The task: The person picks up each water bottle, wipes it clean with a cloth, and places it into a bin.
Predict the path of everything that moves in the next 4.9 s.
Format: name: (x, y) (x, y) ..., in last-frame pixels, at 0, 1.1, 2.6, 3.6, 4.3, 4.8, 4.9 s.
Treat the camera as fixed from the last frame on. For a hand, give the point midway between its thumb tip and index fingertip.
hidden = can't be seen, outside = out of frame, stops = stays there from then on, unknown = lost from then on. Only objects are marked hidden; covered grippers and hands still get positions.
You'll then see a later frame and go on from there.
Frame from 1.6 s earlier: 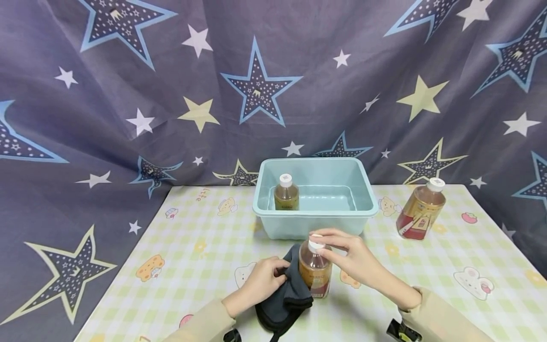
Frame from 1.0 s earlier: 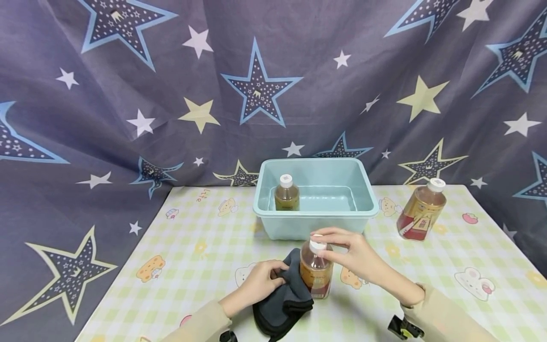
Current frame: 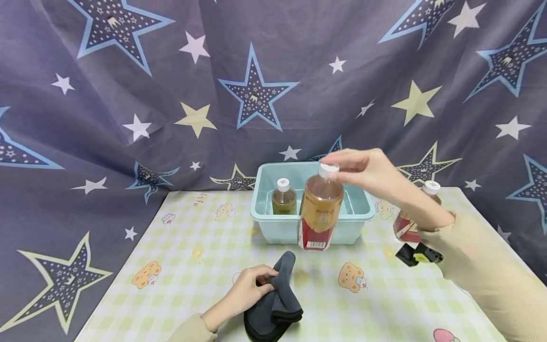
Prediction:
tea bottle with white cap: (321, 209) (317, 187) (312, 203) stops
right hand: (317, 168) (309, 158) (302, 185) (355, 176) (413, 177) (419, 181) (420, 181)

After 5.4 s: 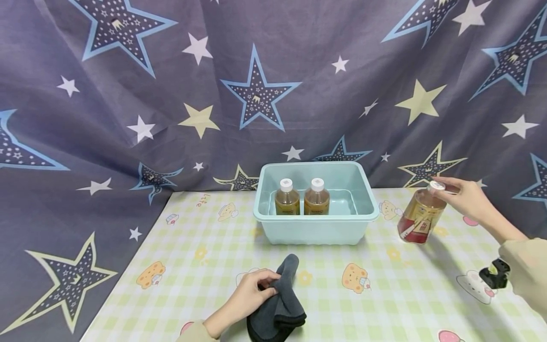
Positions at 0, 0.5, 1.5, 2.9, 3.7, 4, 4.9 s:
dark gray cloth: (279, 305) (278, 305) (277, 303) (277, 303) (277, 300) (278, 298) (286, 286)
tea bottle with white cap: (421, 214) (421, 214) (408, 230) (352, 258) (328, 272) (325, 274) (322, 276)
left hand: (275, 283) (274, 283) (272, 281) (270, 279) (270, 275) (270, 273) (278, 262)
right hand: (424, 184) (424, 185) (411, 199) (348, 226) (320, 241) (317, 243) (313, 252)

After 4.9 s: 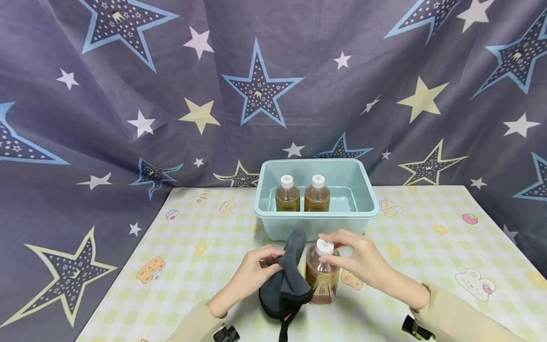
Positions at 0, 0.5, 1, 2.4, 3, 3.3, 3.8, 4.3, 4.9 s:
dark gray cloth: (286, 282) (294, 281) (297, 281) (293, 299) (297, 290) (299, 285) (299, 282) (300, 287) (296, 297)
left hand: (278, 258) (287, 255) (288, 260) (287, 276) (289, 266) (290, 260) (292, 257) (290, 264) (288, 272)

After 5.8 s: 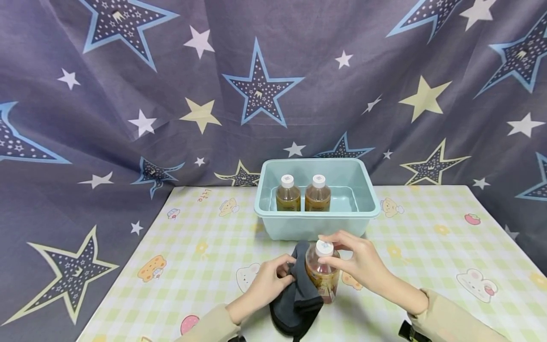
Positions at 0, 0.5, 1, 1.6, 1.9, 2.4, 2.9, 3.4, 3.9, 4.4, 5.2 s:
dark gray cloth: (297, 295) (299, 284) (299, 285) (298, 291) (296, 295) (294, 298) (292, 295) (284, 290) stops
left hand: (290, 270) (290, 260) (288, 262) (289, 267) (289, 269) (289, 272) (287, 269) (277, 266) stops

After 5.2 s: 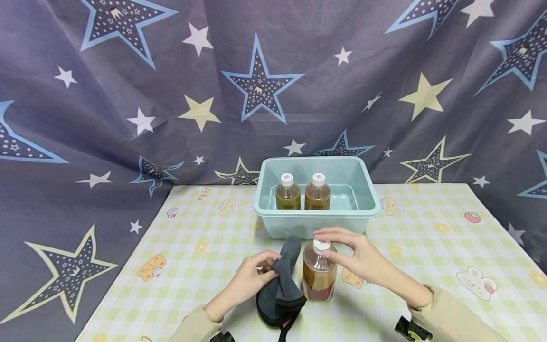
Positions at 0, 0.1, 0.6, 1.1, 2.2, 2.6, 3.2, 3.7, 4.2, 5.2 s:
dark gray cloth: (281, 288) (283, 288) (290, 286) (295, 282) (297, 288) (295, 294) (293, 299) (294, 294) (295, 280) (294, 289)
left hand: (274, 265) (275, 264) (281, 262) (285, 258) (286, 262) (286, 267) (287, 270) (287, 266) (288, 254) (286, 261)

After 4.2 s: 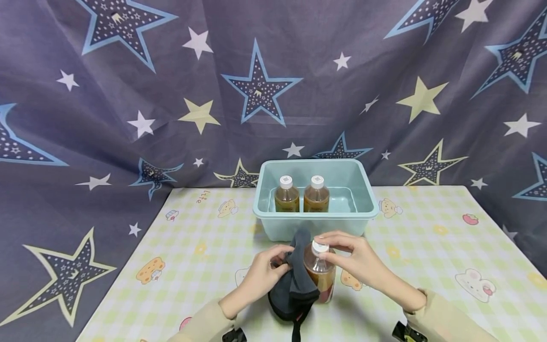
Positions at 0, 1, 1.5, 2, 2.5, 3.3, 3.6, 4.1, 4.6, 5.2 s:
dark gray cloth: (294, 282) (293, 292) (291, 297) (291, 296) (294, 283) (295, 288) (293, 293) (291, 296) (283, 293) (279, 290)
left hand: (287, 256) (285, 264) (286, 270) (286, 269) (286, 258) (285, 264) (285, 268) (285, 269) (277, 267) (272, 265)

